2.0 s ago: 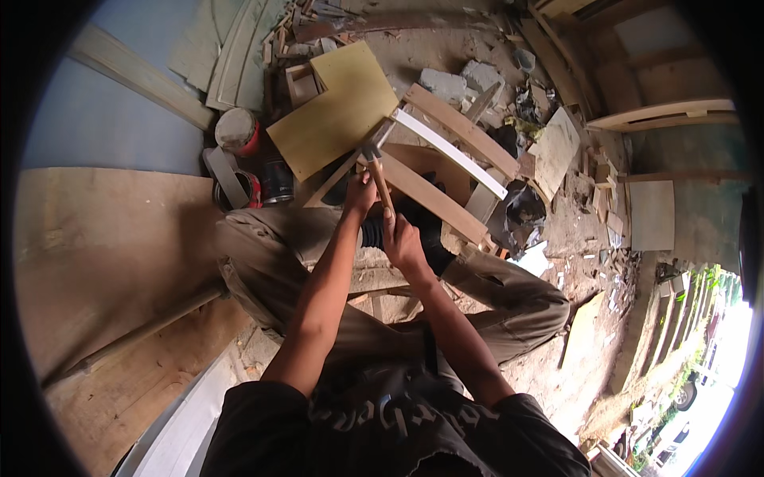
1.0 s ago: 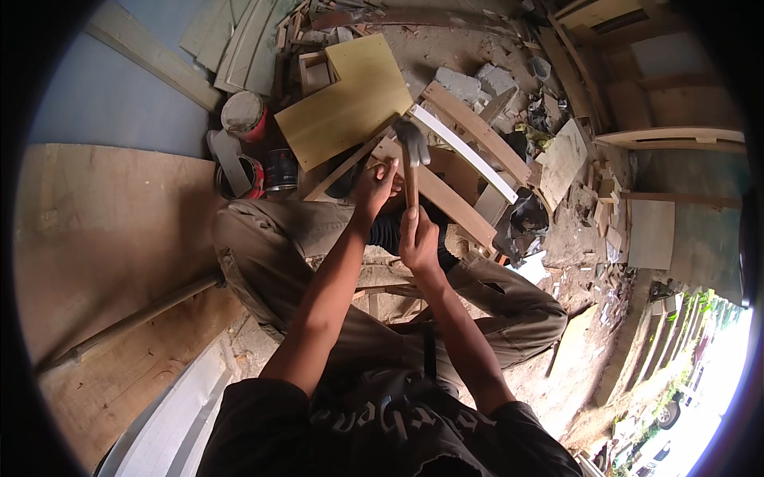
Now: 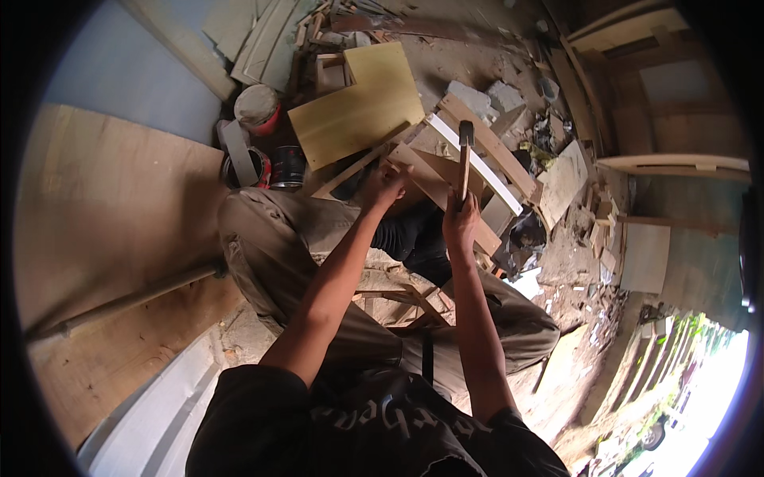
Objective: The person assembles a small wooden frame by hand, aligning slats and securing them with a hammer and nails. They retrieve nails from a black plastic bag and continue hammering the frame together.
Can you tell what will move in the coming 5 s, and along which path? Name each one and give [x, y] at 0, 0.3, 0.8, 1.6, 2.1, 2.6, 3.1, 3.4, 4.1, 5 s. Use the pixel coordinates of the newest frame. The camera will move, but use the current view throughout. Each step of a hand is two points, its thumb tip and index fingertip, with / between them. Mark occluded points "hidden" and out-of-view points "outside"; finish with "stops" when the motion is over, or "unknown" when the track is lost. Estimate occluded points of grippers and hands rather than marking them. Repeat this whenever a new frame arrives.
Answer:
claw hammer with wooden handle: [463, 167] [455, 166] [459, 167] [480, 150] [471, 141] [542, 140] [532, 183] [487, 187] [472, 172] [452, 170]
small slatted wooden frame: [463, 174] [463, 174] [463, 174] [464, 163] [459, 167] [506, 165] [488, 188] [457, 191] [441, 182] [431, 190]
left hand: [410, 168]/[399, 182] [370, 175]/[372, 178] [375, 159]/[388, 164] [395, 147]/[407, 151] [385, 156]/[399, 157] [428, 136]/[441, 130] [448, 161]/[429, 168] [416, 163]/[402, 170] [392, 158]/[377, 161] [388, 206]/[386, 199]
right hand: [450, 194]/[460, 191] [444, 195]/[453, 187] [449, 195]/[458, 186] [479, 183]/[487, 179] [477, 171]/[485, 158] [532, 177]/[544, 169] [501, 202]/[507, 204] [463, 205]/[468, 205] [451, 192]/[459, 193] [457, 201]/[471, 184]

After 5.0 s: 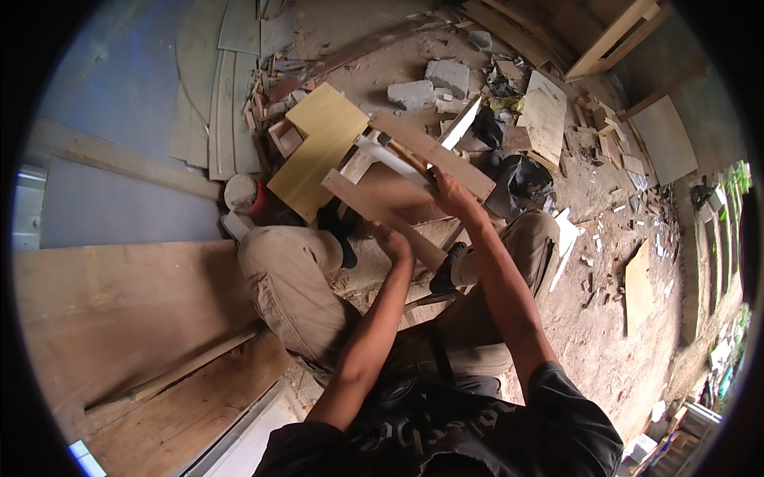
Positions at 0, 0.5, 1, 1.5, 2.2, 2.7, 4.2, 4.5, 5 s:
claw hammer with wooden handle: [409, 160] [423, 161] [404, 183] [407, 202] [397, 197] [463, 185] hidden hidden hidden
small slatted wooden frame: [406, 187] [414, 184] [415, 179] stops
long narrow wooden slat: [334, 206] [334, 206] [334, 206] [342, 198] [280, 148] [363, 158] [393, 184] [430, 202] [438, 207]
left hand: [376, 220]/[376, 214] [394, 208]/[396, 209] [327, 220]/[329, 224] [344, 242]/[334, 238] [305, 199]/[297, 204] [390, 189]/[397, 185] [408, 184]/[401, 191] [418, 184]/[407, 196] [413, 192]/[409, 201]
right hand: [430, 185]/[433, 163] [442, 189]/[445, 171] [421, 215]/[425, 204] [415, 229]/[417, 213] [405, 225]/[410, 209] [447, 206]/[451, 206] [451, 246]/[449, 239] [506, 243]/[506, 253] [502, 247]/[501, 259]

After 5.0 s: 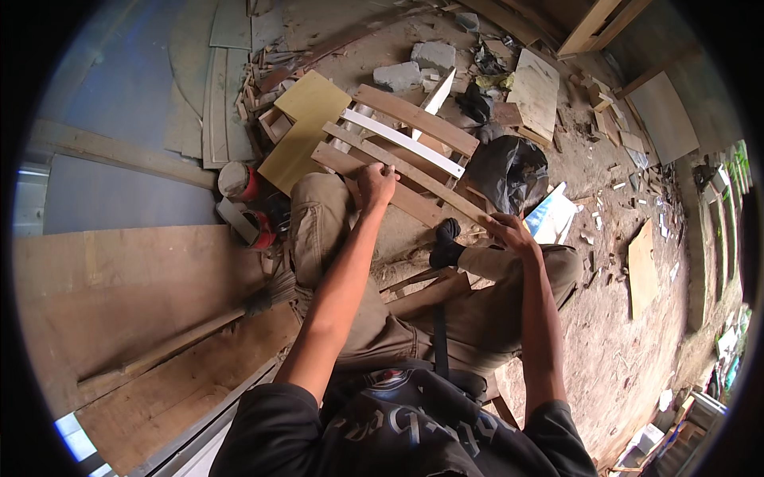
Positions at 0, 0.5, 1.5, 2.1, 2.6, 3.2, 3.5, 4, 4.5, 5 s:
long narrow wooden slat: [412, 174] [416, 174] [411, 170] [410, 172] [416, 176] [421, 180] stops
left hand: [393, 166]/[391, 175] [393, 170]/[373, 142] [393, 171]/[373, 143] [397, 175]/[381, 145] [398, 177]/[381, 148] [420, 184]/[380, 153] [419, 185]/[380, 153] [432, 163]/[411, 128] [453, 167]/[439, 132] [454, 167]/[440, 132]
right hand: [487, 217]/[488, 230] [489, 219]/[492, 220] [473, 217]/[473, 196] [474, 218]/[470, 199] [454, 208]/[456, 186] [446, 198]/[447, 188] [458, 205]/[469, 198] [442, 199]/[451, 203] [444, 203]/[456, 201] [470, 203]/[486, 199]

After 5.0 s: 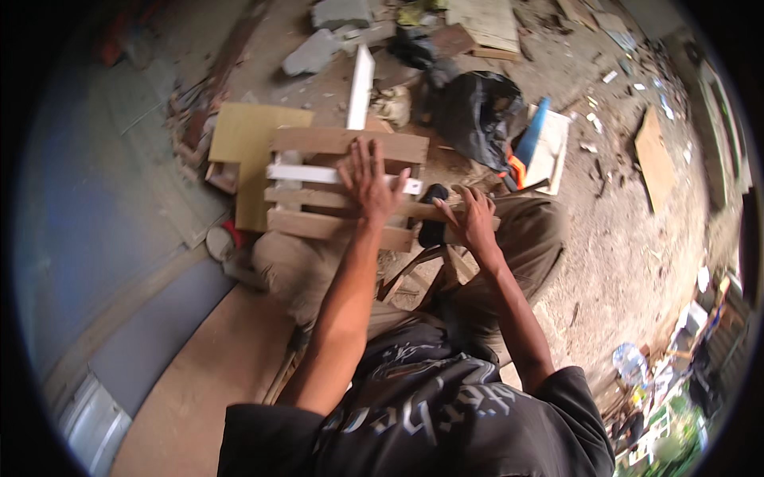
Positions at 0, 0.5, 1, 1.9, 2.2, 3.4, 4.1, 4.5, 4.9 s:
long narrow wooden slat: [382, 207] [351, 206] stops
hand saw with orange handle: [528, 143] [528, 143] [525, 143] [481, 144] [455, 198] [112, 412] [48, 296] [125, 358] [227, 234]
left hand: [408, 171]/[376, 139] [399, 172]/[370, 141] [395, 178]/[365, 146] [407, 177]/[379, 146] [405, 178]/[377, 148] [191, 242]/[119, 122] [108, 320]/[103, 309] [166, 369]/[153, 372] [236, 297]/[218, 297]
right hand: [440, 205]/[458, 187] [489, 169]/[497, 175] [495, 174]/[507, 171] [487, 181]/[488, 181] [460, 261]/[464, 260] outside unknown

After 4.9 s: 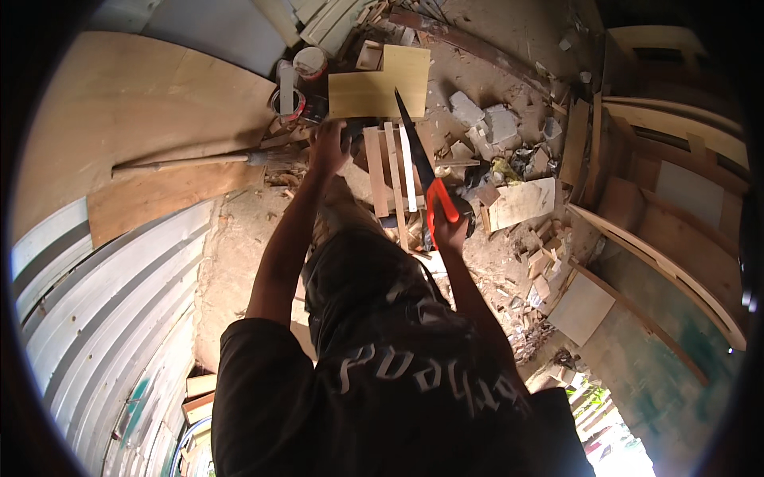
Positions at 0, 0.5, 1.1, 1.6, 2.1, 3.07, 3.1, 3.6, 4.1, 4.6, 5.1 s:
hand saw with orange handle: [424, 167] [421, 177] [412, 174] [409, 174] [401, 179] [394, 189] [394, 189] [393, 189] [422, 238] [403, 233] [428, 228]
left hand: [349, 138]/[344, 123] [381, 153]/[371, 141] [389, 139]/[384, 121] [387, 140]/[382, 122] [387, 139]/[385, 120] [382, 137]/[379, 123] [382, 138]/[378, 123] [379, 137]/[376, 121] [409, 201]/[426, 190] stops
right hand: [436, 199]/[440, 210] [421, 205]/[423, 210] [412, 204]/[414, 214] [407, 205]/[410, 214] [393, 209]/[395, 212] [388, 208]/[387, 216] [389, 208]/[387, 216] [388, 209]/[386, 214] [400, 256]/[391, 258] [398, 242]/[386, 247] [430, 236]/[418, 243]

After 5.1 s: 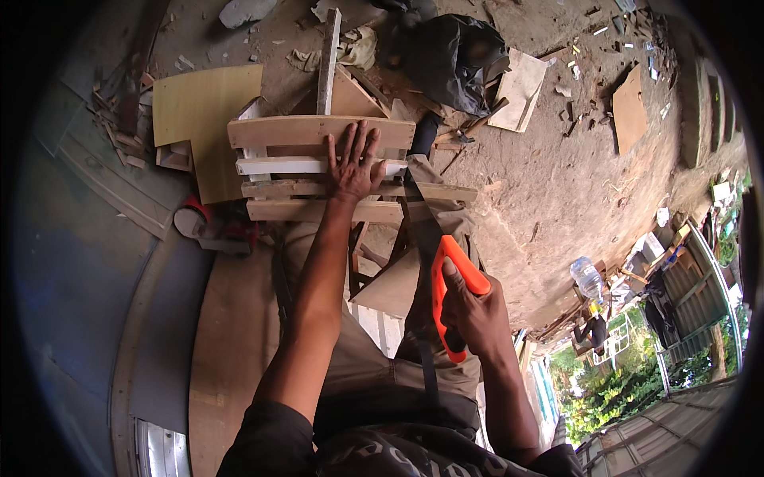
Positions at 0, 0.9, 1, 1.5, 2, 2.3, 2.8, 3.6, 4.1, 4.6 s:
hand saw with orange handle: [434, 242] [422, 278] [419, 279] [414, 292] [414, 276] [413, 268] [416, 272] [414, 243] [439, 211] [450, 146]
right hand: [448, 264]/[447, 292] [424, 332]/[422, 337] [418, 334]/[417, 338] [413, 346]/[413, 349] [411, 327]/[411, 340] [413, 321]/[411, 330] [413, 323]/[410, 332] [407, 298]/[406, 305] [434, 249]/[427, 259] [441, 184]/[439, 185]

